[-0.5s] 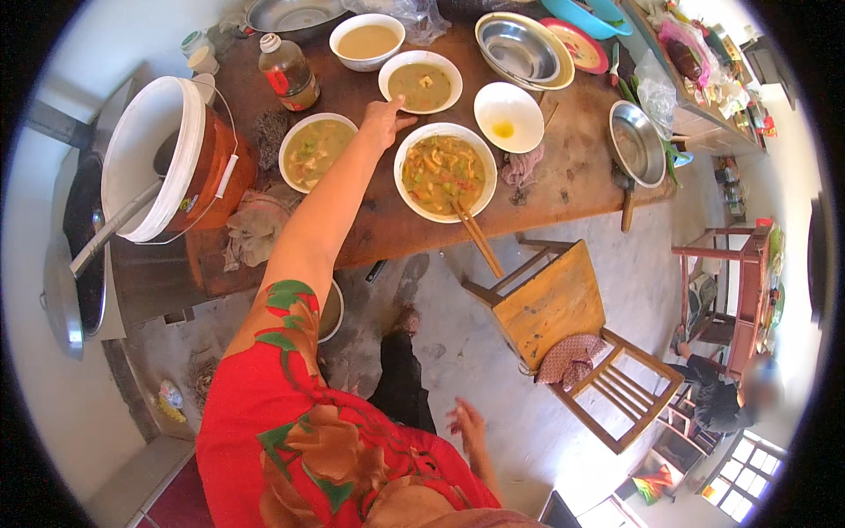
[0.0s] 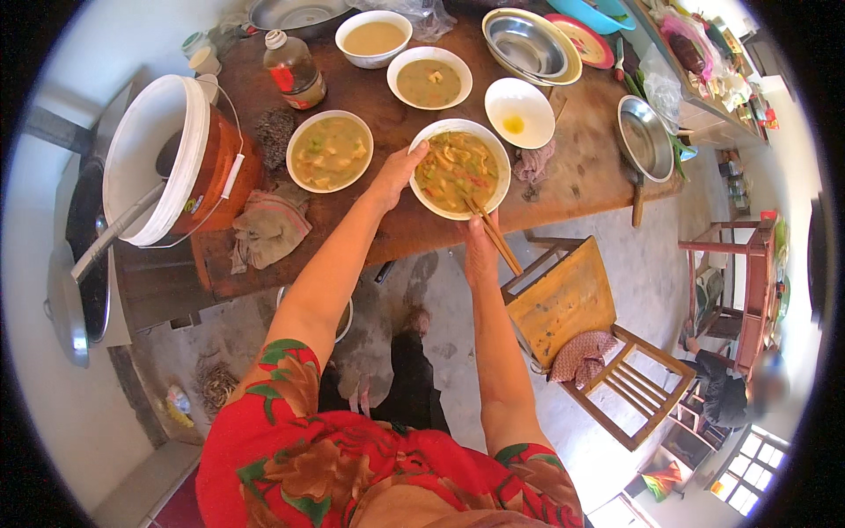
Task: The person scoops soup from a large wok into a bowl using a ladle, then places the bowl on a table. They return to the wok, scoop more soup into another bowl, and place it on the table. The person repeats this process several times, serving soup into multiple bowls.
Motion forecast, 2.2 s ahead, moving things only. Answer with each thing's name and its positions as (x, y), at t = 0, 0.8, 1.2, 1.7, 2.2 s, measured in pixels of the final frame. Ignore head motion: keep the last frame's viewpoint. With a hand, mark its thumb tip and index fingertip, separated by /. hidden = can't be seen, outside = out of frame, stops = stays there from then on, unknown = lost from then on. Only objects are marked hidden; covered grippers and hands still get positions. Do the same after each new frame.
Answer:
large white bowl of vegetable soup: (458, 169) (446, 260) (393, 345) (340, 367) (370, 353)
pair of wooden chopsticks: (495, 238) (524, 319) (495, 396) (436, 391) (457, 389)
left hand: (426, 142)/(434, 151) (372, 267)/(391, 251) (297, 392)/(315, 352) (245, 434)/(257, 386) (277, 424)/(278, 414)
right hand: (477, 219)/(492, 196) (478, 294)/(471, 271) (417, 415)/(410, 350) (351, 427)/(351, 372) (379, 411)/(377, 372)

